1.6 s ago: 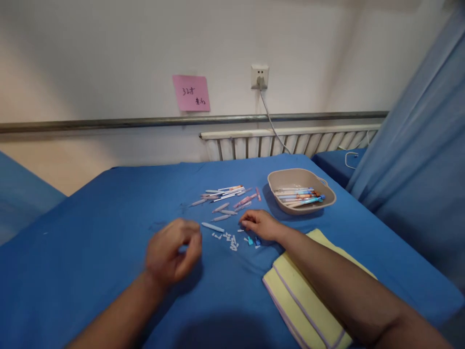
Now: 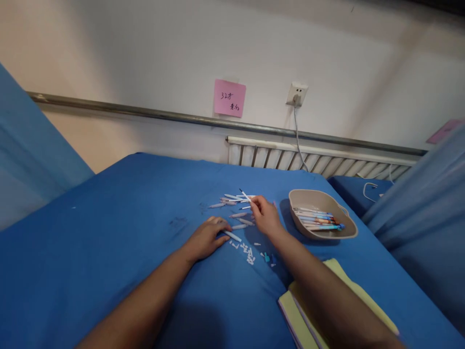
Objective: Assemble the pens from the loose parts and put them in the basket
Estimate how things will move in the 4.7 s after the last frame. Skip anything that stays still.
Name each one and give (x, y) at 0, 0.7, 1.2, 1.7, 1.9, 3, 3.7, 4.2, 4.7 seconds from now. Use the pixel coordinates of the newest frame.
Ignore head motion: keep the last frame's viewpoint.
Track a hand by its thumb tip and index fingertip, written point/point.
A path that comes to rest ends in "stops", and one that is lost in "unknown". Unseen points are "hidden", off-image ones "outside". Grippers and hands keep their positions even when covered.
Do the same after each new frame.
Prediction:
light blue pen barrel: (232, 236) (221, 223) (224, 235) (222, 228) (217, 215) (212, 213) (208, 213) (208, 214) (223, 229)
white pen refill: (248, 199) (245, 220) (237, 232) (238, 227) (249, 210) (236, 208) (236, 205) (234, 214) (243, 234)
left hand: (231, 237)/(233, 233) (221, 224)/(223, 224) (229, 235)/(233, 234) (222, 228)/(225, 230) (216, 218)/(219, 215) (215, 215)/(217, 214) (214, 215)/(214, 215) (217, 216)/(218, 214) (232, 235)/(231, 235)
right hand: (253, 205)/(250, 206) (251, 218)/(250, 222) (240, 231)/(236, 225) (248, 223)/(243, 226) (256, 212)/(252, 212) (242, 209)/(238, 206) (242, 206)/(239, 205) (239, 213)/(237, 212) (245, 234)/(244, 234)

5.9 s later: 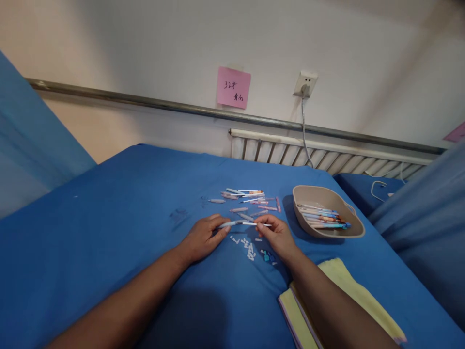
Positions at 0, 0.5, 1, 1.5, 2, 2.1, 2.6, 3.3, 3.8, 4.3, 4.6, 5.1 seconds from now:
light blue pen barrel: (227, 224) (234, 233) (242, 237) (238, 224) (235, 221) (232, 219) (226, 215) (230, 216) (229, 216) (223, 221) (223, 220) (235, 226)
white pen refill: (253, 224) (250, 230) (252, 233) (244, 216) (240, 214) (237, 211) (231, 205) (235, 209) (234, 207) (229, 205) (229, 203) (245, 220)
turquoise pen top section: (277, 223) (277, 223) (277, 223) (277, 223) (277, 223) (277, 223) (277, 223) (277, 223) (271, 224) (273, 224) (272, 225) (265, 218)
small teal pen button: (266, 257) (266, 257) (266, 257) (266, 257) (263, 238) (262, 235) hidden hidden (266, 239) stops
left hand: (230, 228)/(236, 227) (237, 238)/(242, 236) (244, 242)/(243, 251) (240, 232)/(241, 235) (237, 228)/(239, 231) (235, 224)/(237, 228) (231, 218)/(233, 221) (233, 224)/(233, 227) (233, 221)/(235, 223) (229, 216)/(235, 220) (229, 216)/(234, 219) (237, 231)/(238, 233)
right hand: (257, 224)/(255, 224) (253, 232)/(248, 226) (269, 228)/(248, 213) (270, 260)/(275, 249) (264, 243)/(264, 236) (265, 240)/(264, 234) (258, 236)/(252, 234) (256, 237)/(253, 237) (276, 219)/(273, 216) (281, 216)/(277, 215) (279, 219)/(275, 216) (269, 222)/(268, 222)

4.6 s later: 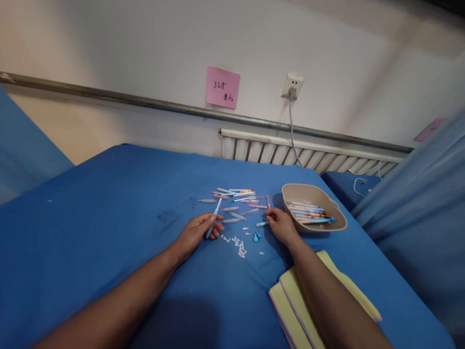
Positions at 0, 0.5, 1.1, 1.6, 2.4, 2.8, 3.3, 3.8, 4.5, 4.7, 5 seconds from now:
light blue pen barrel: (213, 220) (225, 225) (224, 234) (225, 240) (223, 235) (223, 235) (226, 236) (228, 224) stops
white pen refill: (219, 204) (235, 220) (237, 229) hidden hidden hidden hidden hidden hidden hidden hidden
turquoise pen top section: (262, 224) (255, 217) (248, 226) (240, 237) (243, 233) (243, 233) (243, 229) (239, 217) stops
left hand: (218, 216)/(224, 219) (226, 231)/(229, 232) (228, 238)/(233, 236) (231, 242)/(236, 245) (230, 235)/(227, 235) (229, 237)/(227, 237) (230, 241)/(229, 241) (228, 231)/(227, 233) stops
right hand: (269, 217)/(265, 215) (259, 221)/(258, 221) (252, 227)/(248, 227) (241, 241)/(235, 239) (241, 238)/(236, 234) (241, 238)/(236, 235) (258, 220)/(253, 217) (258, 240)/(258, 235) (247, 228)/(243, 228) (248, 228)/(243, 227) (248, 225)/(246, 225)

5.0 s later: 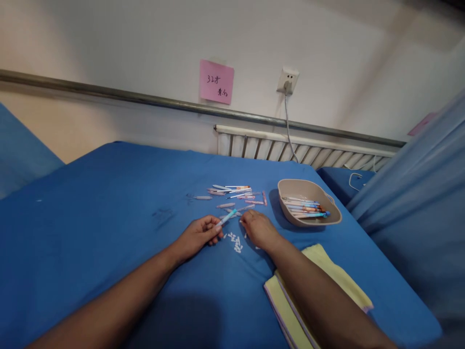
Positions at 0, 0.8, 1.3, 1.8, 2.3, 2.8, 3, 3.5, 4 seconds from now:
light blue pen barrel: (225, 220) (227, 228) (227, 229) (227, 223) (228, 225) (230, 226) stops
turquoise pen top section: (232, 213) (237, 224) (236, 225) (235, 217) (237, 219) (239, 221) stops
small teal pen button: hidden hidden hidden (250, 234) (249, 215) (246, 218) (247, 218) stops
left hand: (224, 228)/(222, 229) (225, 234)/(225, 235) (225, 234)/(226, 236) (224, 231)/(224, 230) (224, 232)/(225, 232) (225, 233)/(226, 234) (225, 234)/(226, 235) (224, 234)/(226, 236) (225, 234)/(226, 240)
right hand: (244, 222)/(242, 221) (247, 220)/(242, 221) (243, 221)/(245, 221) (254, 237)/(252, 234) (252, 216)/(250, 215) (250, 219)/(247, 216) (251, 219)/(247, 217) (248, 221)/(244, 219) (249, 217)/(241, 217)

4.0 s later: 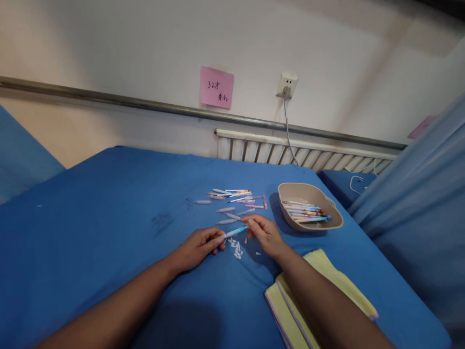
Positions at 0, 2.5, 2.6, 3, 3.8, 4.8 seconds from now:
light blue pen barrel: (232, 233) (313, 210) (316, 215) (312, 222) stops
turquoise pen top section: (241, 229) (321, 211) (325, 214) (323, 221) stops
left hand: (225, 240)/(227, 245) (309, 210)/(305, 207) (314, 210)/(309, 207) (248, 235)/(251, 233) (199, 210)/(200, 210) (190, 203)/(190, 202)

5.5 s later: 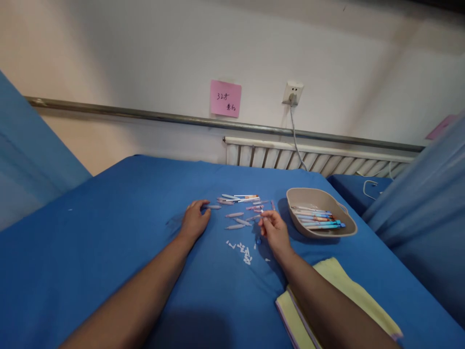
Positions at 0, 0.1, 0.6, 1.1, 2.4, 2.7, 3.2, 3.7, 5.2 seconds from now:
white pen refill: (262, 217) (260, 216) (259, 225) (260, 223) (260, 222) (261, 220) (259, 219) (259, 220) (248, 226)
translucent grey pen barrel: (213, 207) (213, 207) (214, 209) (225, 211) (236, 214) (236, 214) hidden hidden hidden
left hand: (210, 209)/(211, 203) (211, 210)/(212, 202) (213, 211)/(213, 209) (222, 214)/(224, 208) (229, 223)/(229, 224) (230, 206)/(234, 201) (230, 213)/(236, 214) (230, 203)/(233, 201) (243, 228)/(242, 229)
right hand: (263, 217)/(263, 216) (260, 218)/(259, 217) (253, 224)/(252, 216) (258, 219)/(252, 222) (258, 218)/(258, 222) (258, 216)/(257, 221) (257, 215)/(257, 220) (257, 215)/(258, 220) (253, 221)/(253, 225)

